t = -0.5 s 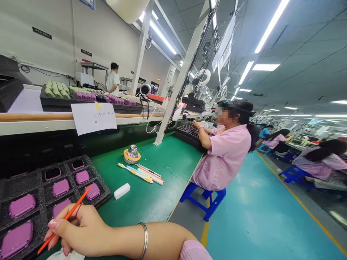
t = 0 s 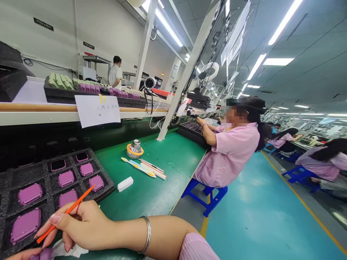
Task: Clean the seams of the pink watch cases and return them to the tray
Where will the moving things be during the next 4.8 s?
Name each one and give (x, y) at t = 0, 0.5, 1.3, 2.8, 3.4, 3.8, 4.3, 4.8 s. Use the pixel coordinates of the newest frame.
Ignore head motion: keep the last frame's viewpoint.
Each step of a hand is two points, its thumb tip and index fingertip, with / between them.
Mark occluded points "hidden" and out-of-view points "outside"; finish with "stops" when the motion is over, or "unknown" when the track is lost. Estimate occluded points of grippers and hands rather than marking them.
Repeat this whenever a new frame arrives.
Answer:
orange pointed stick: (66, 214) (65, 224) outside outside outside outside outside outside
right hand: (50, 218)/(37, 248) (37, 243)/(37, 251) outside outside outside outside (52, 233)/(57, 241) outside

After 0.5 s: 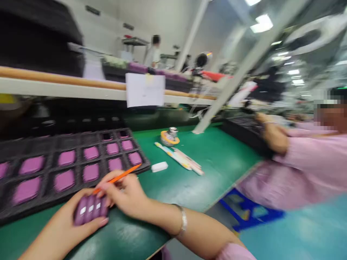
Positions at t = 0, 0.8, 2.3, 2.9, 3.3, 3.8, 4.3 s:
stack of pink watch cases: (91, 209) (94, 211) (94, 211) (94, 211) (95, 210) (99, 210) (96, 210)
orange pointed stick: (117, 178) (61, 222) (81, 204) (82, 217) (76, 228) (60, 195) (105, 203)
left hand: (106, 211)/(99, 195) (109, 225)/(103, 202) stops
right hand: (99, 184)/(98, 190) (87, 223)/(87, 228) (87, 216)/(91, 222) (89, 218)/(88, 226) (88, 222)/(88, 231) (108, 182)/(111, 188) (95, 216)/(97, 222)

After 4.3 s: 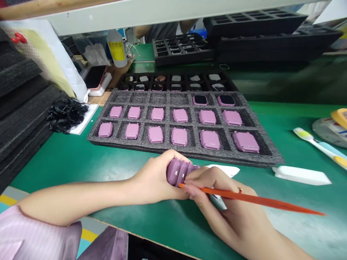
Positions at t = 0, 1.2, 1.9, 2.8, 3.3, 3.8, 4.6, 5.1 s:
orange pointed stick: (251, 199) outside (312, 213) (312, 213) (312, 213) (312, 213) (312, 213) (276, 205)
yellow and white toothbrush: (327, 152) (327, 152) outside (262, 189) (254, 202) (281, 195) outside outside
left hand: (198, 199)/(188, 168) (191, 192)/(184, 164) (197, 203)/(185, 166) (196, 204)/(185, 168) (194, 204)/(185, 169) (193, 204)/(186, 169) (195, 206)/(183, 169) (197, 205)/(184, 168)
right hand: (188, 183)/(192, 193) (279, 186)/(321, 225) outside/(321, 196) (246, 208)/(254, 221) (254, 214)/(266, 226) (255, 201)/(266, 221) unknown

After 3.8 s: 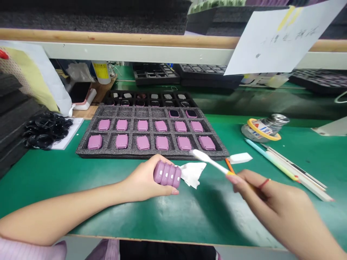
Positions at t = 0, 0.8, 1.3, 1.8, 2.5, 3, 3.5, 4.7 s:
stack of pink watch cases: (168, 175) (168, 176) (169, 176) (169, 175) (168, 173) (163, 168) (158, 164) (169, 172)
orange pointed stick: (230, 168) (230, 168) (229, 174) (222, 173) (193, 199) (198, 206) (178, 190) (197, 214)
yellow and white toothbrush: (229, 174) (266, 177) (283, 178) stops
left hand: (179, 195)/(171, 168) (181, 196)/(169, 169) (183, 195)/(169, 168) (183, 196)/(170, 169) (180, 192)/(170, 168) (172, 179)/(168, 165) (167, 171)/(164, 159) (180, 191)/(171, 168)

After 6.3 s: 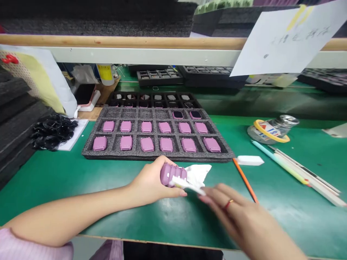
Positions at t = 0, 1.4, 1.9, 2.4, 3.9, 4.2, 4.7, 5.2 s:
yellow and white toothbrush: (209, 195) (225, 195) hidden hidden (292, 169) stops
white sponge block: (250, 160) (250, 160) (250, 160) (250, 160) (264, 126) (188, 183) (168, 181) (166, 185)
left hand: (188, 198)/(174, 171) (185, 197)/(174, 170) (188, 190)/(170, 161) (186, 192)/(168, 162) (184, 197)/(172, 170) stops
right hand: (207, 199)/(199, 195) (224, 196)/(215, 192) unknown

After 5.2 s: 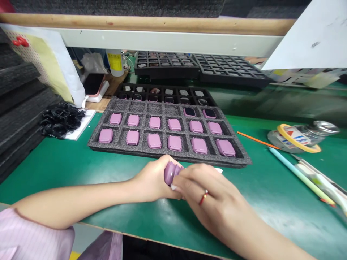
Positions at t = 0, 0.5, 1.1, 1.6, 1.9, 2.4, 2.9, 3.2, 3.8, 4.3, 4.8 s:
stack of pink watch cases: (172, 174) (172, 172) (173, 174) (172, 173) (171, 173) (171, 173) (177, 176) (177, 176) (175, 176) (176, 176) (179, 170)
white sponge block: (175, 187) (178, 181) (181, 176) (181, 180) (177, 187) (175, 189) (283, 171) (277, 175) stops
white wiping cloth: (219, 170) (219, 170) (219, 170) (219, 170) (219, 170) (219, 170) (219, 170) (203, 182) (184, 182) (186, 181) (212, 179)
left hand: (189, 199)/(180, 171) (193, 198)/(179, 169) (190, 197)/(178, 169) (191, 198)/(178, 169) (190, 200)/(179, 169) (191, 200)/(178, 169) (190, 200)/(179, 170) (190, 201)/(180, 170) (189, 199)/(176, 170) (194, 202)/(177, 170) (202, 196)/(179, 154)
right hand: (184, 179)/(176, 185) (185, 177)/(172, 178) (182, 174)/(173, 175) (180, 177)/(171, 177) (181, 176)/(174, 180) (178, 176)/(173, 179) (266, 160)/(282, 168) (216, 173)/(212, 169) (179, 173)/(176, 175) (178, 169)/(177, 171) (188, 183)/(179, 145)

